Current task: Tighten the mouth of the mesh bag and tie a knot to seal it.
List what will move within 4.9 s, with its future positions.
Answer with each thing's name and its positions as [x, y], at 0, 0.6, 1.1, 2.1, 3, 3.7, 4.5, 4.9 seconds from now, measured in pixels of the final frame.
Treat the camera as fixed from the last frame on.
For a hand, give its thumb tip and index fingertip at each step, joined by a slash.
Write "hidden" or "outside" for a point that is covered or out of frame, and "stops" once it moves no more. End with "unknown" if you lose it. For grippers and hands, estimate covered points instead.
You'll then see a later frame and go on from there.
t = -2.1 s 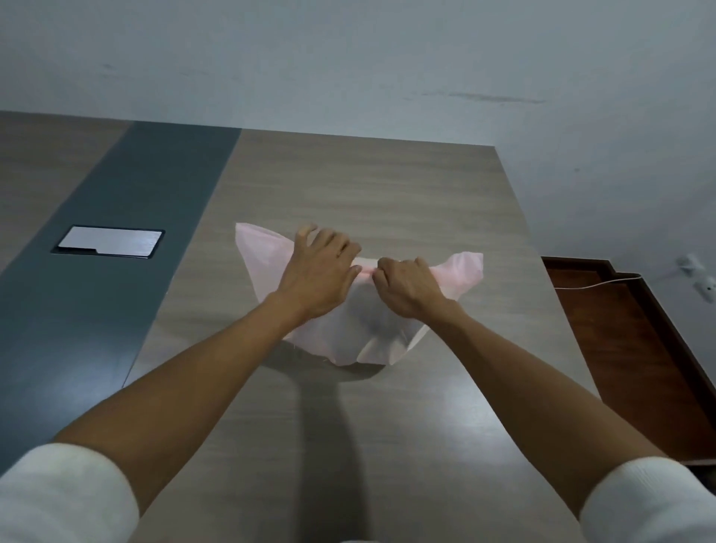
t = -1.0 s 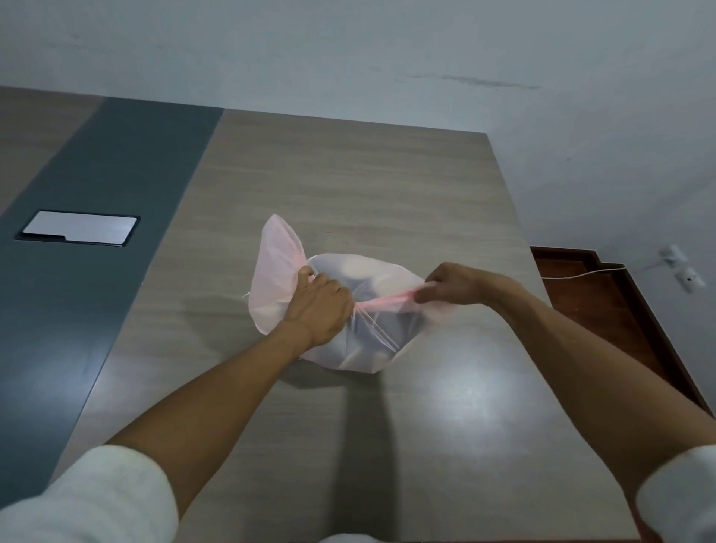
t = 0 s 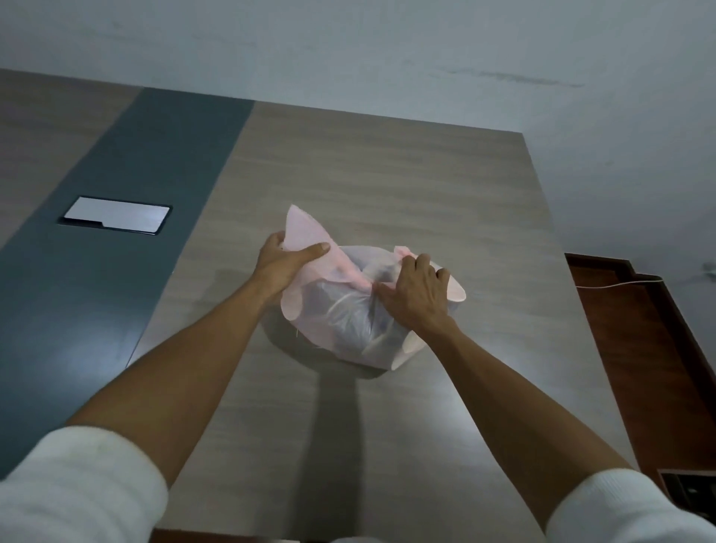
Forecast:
pink mesh bag of paper cups: [360, 306] [355, 304] [355, 311] [357, 315] [360, 320] [365, 286] [370, 304] [376, 305]
left hand: [327, 245]/[297, 238] [307, 244]/[294, 255] [339, 253]/[276, 218] [367, 250]/[350, 261] [362, 262]/[351, 266] [356, 225]/[347, 226] [380, 239]/[381, 231] [372, 249]/[370, 232]
right hand: [380, 282]/[407, 266] [383, 263]/[404, 258] [365, 282]/[399, 264] [393, 259]/[394, 240] [365, 277]/[397, 252] [411, 228]/[415, 233] [394, 243]/[402, 237] [382, 256]/[393, 239]

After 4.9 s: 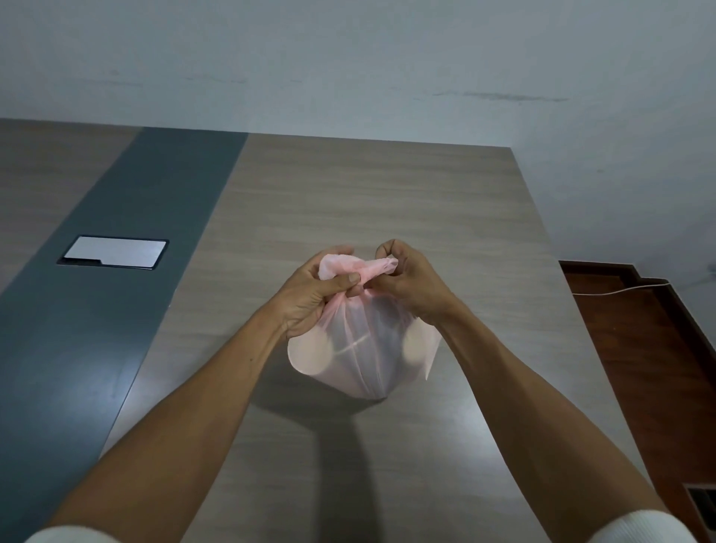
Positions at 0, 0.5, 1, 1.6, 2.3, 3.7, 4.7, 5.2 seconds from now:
pink mesh bag of paper cups: [364, 334] [366, 342] [354, 334] [337, 327] [345, 336] [349, 358] [360, 356] [353, 356]
left hand: [357, 279]/[355, 260] [365, 282]/[340, 283] [344, 262]/[329, 267] [333, 283]/[323, 293] [338, 276]/[331, 279] [353, 319]/[331, 317] [345, 303]/[346, 307] [347, 312]/[360, 299]
right hand: [368, 284]/[378, 266] [372, 260]/[373, 271] [366, 299]/[370, 263] [366, 298]/[375, 310] [372, 274]/[366, 281] [358, 300]/[360, 306] [370, 296]/[374, 304] [359, 299]/[365, 308]

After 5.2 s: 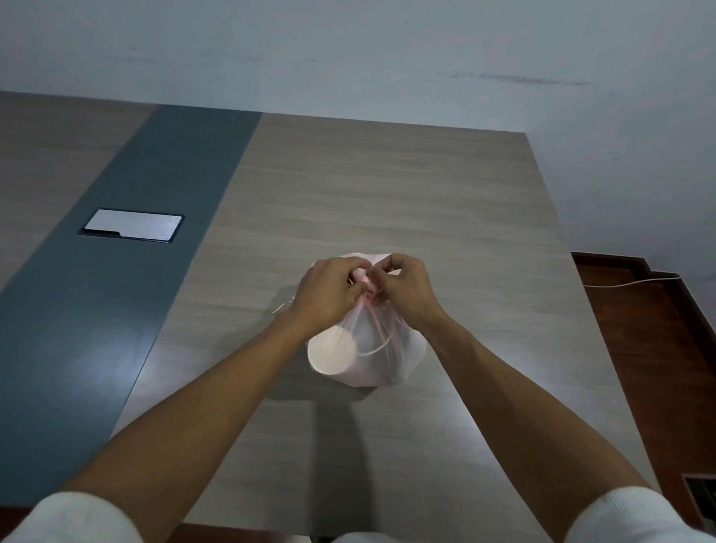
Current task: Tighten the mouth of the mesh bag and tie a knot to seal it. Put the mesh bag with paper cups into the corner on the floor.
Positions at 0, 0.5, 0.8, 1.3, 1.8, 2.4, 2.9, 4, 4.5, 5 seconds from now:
pink mesh bag of paper cups: [365, 325] [354, 314] [347, 301] [345, 305] [353, 303] [348, 314] [355, 307] outside outside outside
left hand: [360, 282]/[372, 270] [347, 271]/[351, 279] [356, 272]/[363, 282] [346, 276]/[353, 284] [338, 264]/[325, 281] [291, 293]/[270, 292] [300, 292]/[310, 300] outside outside outside
right hand: [371, 271]/[377, 280] [364, 276]/[363, 261] [369, 276]/[368, 274] [352, 284]/[355, 284] [384, 266]/[392, 279] [412, 290]/[427, 285] [412, 308]/[406, 305] outside outside outside

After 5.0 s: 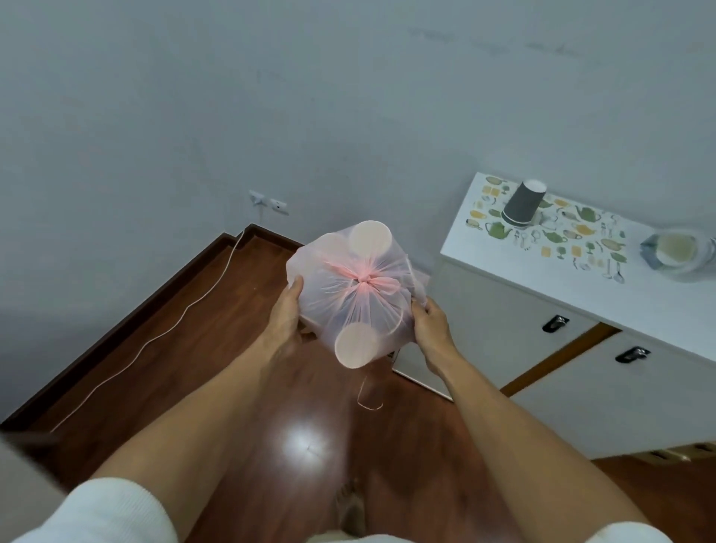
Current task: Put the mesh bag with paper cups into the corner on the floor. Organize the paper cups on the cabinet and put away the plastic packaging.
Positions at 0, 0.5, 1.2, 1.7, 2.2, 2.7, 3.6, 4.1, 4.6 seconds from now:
pink mesh bag of paper cups: [356, 291] [341, 220] [334, 235] [338, 283] [342, 290] [343, 291] [343, 291] hidden hidden
left hand: [300, 276]/[310, 283] [301, 202]/[305, 213] [308, 218]/[315, 229] [320, 277]/[322, 278] [323, 287]/[326, 291] [323, 262]/[322, 261] [389, 188]/[388, 187] [488, 204]/[480, 199] [574, 220]/[566, 217]
right hand: [410, 296]/[405, 293] [384, 220]/[386, 226] [360, 251]/[359, 250] [356, 296]/[363, 296] [354, 305]/[361, 301] [349, 275]/[350, 272] [436, 205]/[438, 200] [550, 229]/[546, 222] [633, 250]/[628, 242]

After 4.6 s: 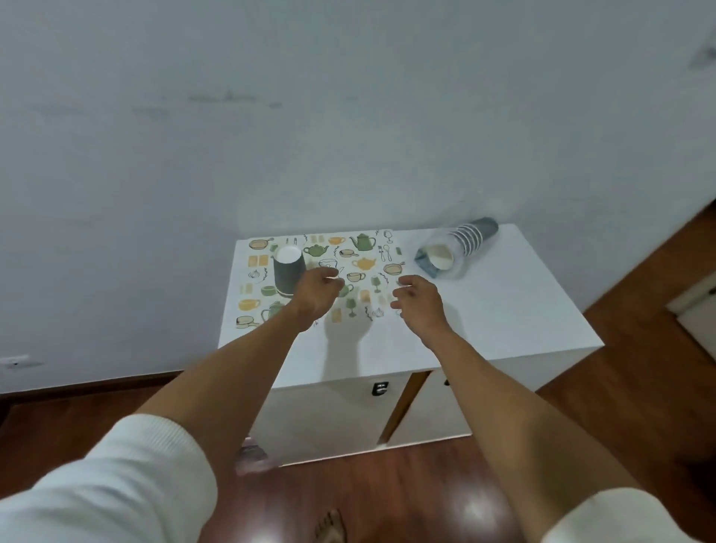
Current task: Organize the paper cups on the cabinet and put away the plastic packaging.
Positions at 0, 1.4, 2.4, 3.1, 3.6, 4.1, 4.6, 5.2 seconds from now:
stack of gray paper cups: [447, 252] [425, 238] [382, 217] [373, 212] [374, 206] [284, 194] [293, 229] [278, 217]
stack of gray paper cups: [478, 233] [449, 243] [401, 219] [397, 219] [408, 217] [358, 237] [359, 253] [354, 262]
clear plastic cup sleeve: [453, 249] [434, 240] [392, 219] [389, 216] [401, 216] [348, 237] [350, 253] [345, 263]
left hand: [340, 283]/[336, 276] [409, 220]/[400, 220] [368, 226]/[372, 221] [376, 234]/[358, 191] [355, 231]/[350, 193] [300, 224]/[271, 202] [308, 259]/[282, 235] [296, 249]/[270, 228]
right hand: [405, 294]/[398, 283] [462, 264]/[457, 233] [413, 243]/[395, 191] [404, 234]/[386, 197] [410, 231]/[401, 193] [363, 253]/[351, 216] [358, 273]/[353, 233] [351, 281]/[344, 240]

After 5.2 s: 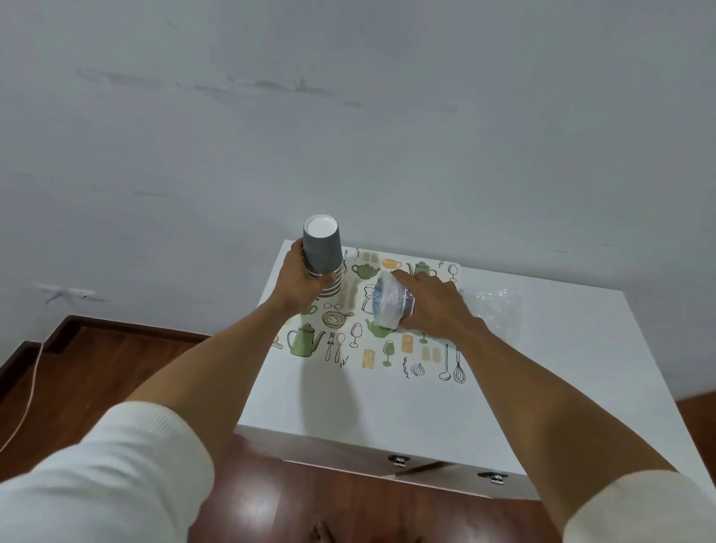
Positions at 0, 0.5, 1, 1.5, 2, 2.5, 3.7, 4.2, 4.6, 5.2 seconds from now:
stack of gray paper cups: [403, 302] [405, 305] [414, 310] [376, 316] [372, 208] [320, 197] [320, 220] stops
clear plastic cup sleeve: [393, 300] [400, 302] [423, 310] [407, 316] [438, 296] [430, 299] [403, 299] [366, 330] [320, 359] [179, 351]
left hand: [339, 277]/[316, 245] [376, 300]/[379, 294] [395, 307]/[390, 273] [364, 341]/[367, 292] [390, 248]/[352, 210] [344, 227]/[311, 190] [390, 288]/[388, 284] [362, 321]/[342, 312] [311, 371]/[291, 348] [118, 323]/[143, 337]
right hand: [394, 327]/[397, 274] [425, 342]/[413, 268] [470, 316]/[461, 311] [426, 316]/[405, 291] [460, 289]/[450, 272] [447, 285]/[434, 267] [418, 271]/[416, 276] [377, 331]/[379, 325] [332, 367]/[335, 350] [200, 346]/[191, 337]

